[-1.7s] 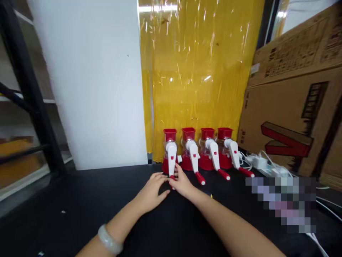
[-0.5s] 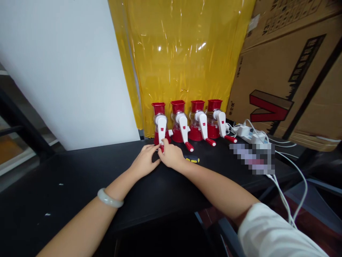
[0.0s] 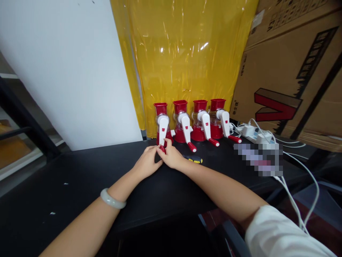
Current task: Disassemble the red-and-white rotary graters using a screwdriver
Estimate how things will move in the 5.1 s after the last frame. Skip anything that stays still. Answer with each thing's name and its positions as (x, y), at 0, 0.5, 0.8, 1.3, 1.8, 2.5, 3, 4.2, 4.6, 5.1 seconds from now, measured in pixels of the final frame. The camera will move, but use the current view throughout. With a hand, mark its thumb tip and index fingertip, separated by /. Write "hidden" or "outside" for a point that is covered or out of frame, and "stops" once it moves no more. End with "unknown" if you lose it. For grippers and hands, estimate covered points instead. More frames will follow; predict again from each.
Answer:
red grater base with white knob: (167, 136) (167, 136) (167, 136) (167, 136) (167, 136) (167, 136) (167, 136) (158, 149) stops
clear plastic grater housing: (159, 121) (159, 121) (159, 121) (159, 121) (159, 121) (159, 121) (159, 121) (163, 127) (156, 125) (157, 128)
white crank handle with red grip: (162, 131) (162, 131) (163, 130) (163, 131) (162, 131) (160, 133) (158, 132) (148, 130) (142, 130) (143, 133)
black and yellow screwdriver: (194, 161) (194, 161) (194, 161) (194, 161) (194, 161) (194, 161) (175, 157) hidden hidden hidden
left hand: (161, 159)/(163, 147) (158, 157)/(161, 144) (161, 158)/(163, 144) (162, 159)/(164, 147) (159, 159)/(163, 150) (157, 157)/(157, 153) (154, 150)/(151, 149) (133, 137)/(131, 137) (125, 137)/(123, 137) (132, 141)/(130, 144)
right hand: (158, 149)/(163, 140) (157, 154)/(161, 148) (158, 153)/(163, 148) (158, 153)/(163, 152) (157, 156)/(160, 151) (156, 157)/(162, 156) (180, 160)/(177, 155) (185, 149)/(186, 140) (160, 132)/(169, 116) (154, 125)/(169, 114)

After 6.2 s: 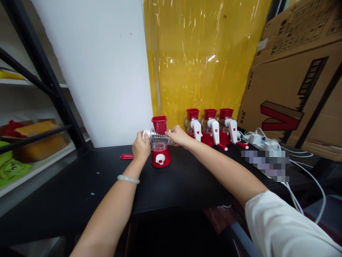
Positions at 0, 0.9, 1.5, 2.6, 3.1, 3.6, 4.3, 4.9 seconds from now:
red grater base with white knob: (161, 158) (161, 159) (162, 160) (163, 160) (151, 152) (148, 154) (149, 155) (167, 160)
clear plastic grater housing: (160, 138) (162, 139) (165, 136) (166, 134) (148, 130) (145, 132) (147, 132) (177, 131)
white crank handle with red grip: (143, 141) (143, 142) (142, 140) (144, 140) (126, 140) (126, 139) (129, 138) (150, 137)
red food pusher: (159, 124) (159, 124) (161, 122) (175, 108) (169, 132) (161, 138) (159, 139) (163, 148)
perforated steel grating drum: (160, 138) (160, 137) (159, 140) (161, 139) (142, 133) (144, 135) (147, 135) (168, 139)
left hand: (145, 134)/(144, 133) (146, 134)/(146, 134) (146, 134)/(147, 135) (147, 134)/(147, 135) (127, 133)/(128, 134) (129, 133)/(128, 134) (132, 133)/(131, 133) (152, 134)/(151, 134)

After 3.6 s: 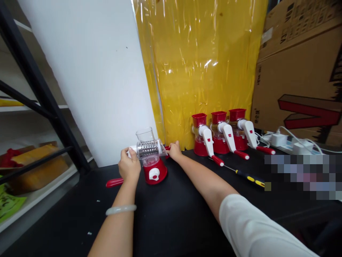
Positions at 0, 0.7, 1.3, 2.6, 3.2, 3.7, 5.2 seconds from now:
red grater base with white knob: (156, 172) (157, 173) (179, 180) (185, 178) stops
clear plastic grater housing: (149, 148) (152, 148) (177, 149) (179, 147) stops
white crank handle with red grip: (129, 156) (132, 155) (156, 152) (159, 152) (159, 152) (158, 152) (150, 166)
perforated steel grating drum: (149, 148) (152, 149) (176, 152) (179, 150) (178, 150) (178, 150) (181, 151)
left hand: (132, 149)/(131, 150) (135, 149)/(134, 149) (157, 148)/(157, 147) (162, 149)/(161, 147) (162, 149)/(162, 147) (162, 149)/(162, 147) (156, 150)/(157, 156)
right hand: (164, 152)/(169, 149) (167, 142)/(168, 142) (180, 165)/(177, 157) (184, 159)/(181, 155) (184, 160)/(180, 155) (183, 160)/(180, 156) (185, 159)/(183, 156)

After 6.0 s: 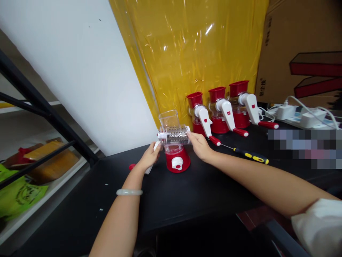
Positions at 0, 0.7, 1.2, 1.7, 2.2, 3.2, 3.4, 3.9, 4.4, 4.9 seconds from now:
red grater base with white knob: (178, 161) (178, 161) (178, 161) (178, 161) (178, 161) (178, 161) (178, 161) (179, 161) (159, 152) (156, 152)
clear plastic grater housing: (172, 133) (172, 133) (172, 133) (172, 133) (172, 133) (172, 133) (172, 133) (172, 132) (142, 126) (139, 125)
white crank handle with red grip: (151, 156) (150, 154) (150, 155) (152, 157) (153, 158) (154, 159) (148, 167) stops
perforated steel grating drum: (177, 135) (180, 134) (190, 130) (197, 128) (201, 124) (196, 139) (195, 139) (192, 139) (186, 144) (178, 138)
left hand: (163, 144)/(160, 146) (158, 151)/(156, 149) (158, 153)/(155, 149) (159, 157)/(156, 151) (160, 157)/(157, 151) (161, 156)/(157, 150) (158, 142)/(156, 135) (179, 151)/(163, 133) (153, 139)/(147, 134) (150, 140)/(143, 134)
right hand: (187, 133)/(185, 144) (190, 130)/(193, 142) (201, 118)/(203, 131) (206, 113)/(207, 122) (212, 110)/(211, 118) (189, 131)/(192, 134) (188, 132)/(191, 134) (186, 134)/(194, 123) (183, 135)/(189, 132) (170, 133)/(176, 129)

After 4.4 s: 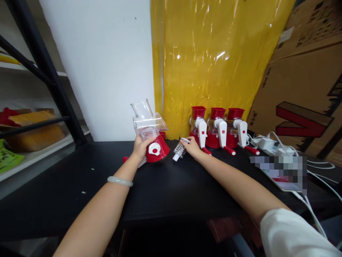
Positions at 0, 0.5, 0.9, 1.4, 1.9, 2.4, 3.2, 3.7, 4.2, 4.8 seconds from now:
red grater base with white knob: (157, 149) (154, 149) (154, 150) (155, 151) (162, 158) (170, 167) (171, 167) (171, 161) stops
clear plastic grater housing: (148, 121) (145, 121) (146, 121) (146, 121) (161, 127) (174, 137) (175, 140) (177, 137) (174, 140) (174, 139)
perforated steel grating drum: (180, 149) (174, 142) (173, 142) (171, 140) hidden hidden hidden hidden hidden hidden
left hand: (156, 136)/(150, 130) (152, 136)/(145, 129) (152, 136)/(145, 129) (153, 137)/(145, 129) (166, 144)/(158, 132) (178, 155)/(171, 137) (165, 151)/(158, 166) (168, 145)/(162, 156) (167, 148)/(166, 154) (168, 146)/(164, 157)
right hand: (180, 140)/(186, 139) (167, 136)/(173, 134) (169, 132)/(172, 133) (169, 133)/(172, 130) (175, 110)/(174, 109) (165, 122)/(171, 111) (165, 124)/(170, 117) (168, 118)/(178, 114) (165, 120)/(172, 115) (166, 122)/(169, 117)

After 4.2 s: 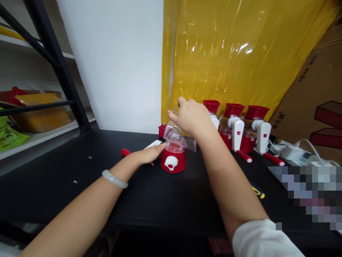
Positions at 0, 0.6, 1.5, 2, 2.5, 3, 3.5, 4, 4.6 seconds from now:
red grater base with white knob: (173, 161) (173, 160) (173, 160) (172, 159) (175, 157) (162, 136) (103, 128) (112, 127) (111, 126)
clear plastic grater housing: (178, 136) (178, 135) (175, 130) (185, 134) (197, 141) (202, 140) (186, 150) (183, 149) (181, 149)
left hand: (169, 144)/(168, 150) (170, 142)/(165, 154) (171, 143)/(172, 149) (169, 143)/(168, 151) (177, 166)/(175, 137) (167, 146)/(157, 116) (117, 127)/(88, 119) (124, 128)/(103, 123) (125, 128)/(104, 122)
right hand: (169, 112)/(178, 107) (170, 114)/(175, 108) (176, 119)/(175, 100) (188, 122)/(181, 97) (203, 128)/(194, 107) (203, 131)/(197, 109) (183, 140)/(182, 123) (178, 141)/(179, 125) (177, 143)/(177, 126)

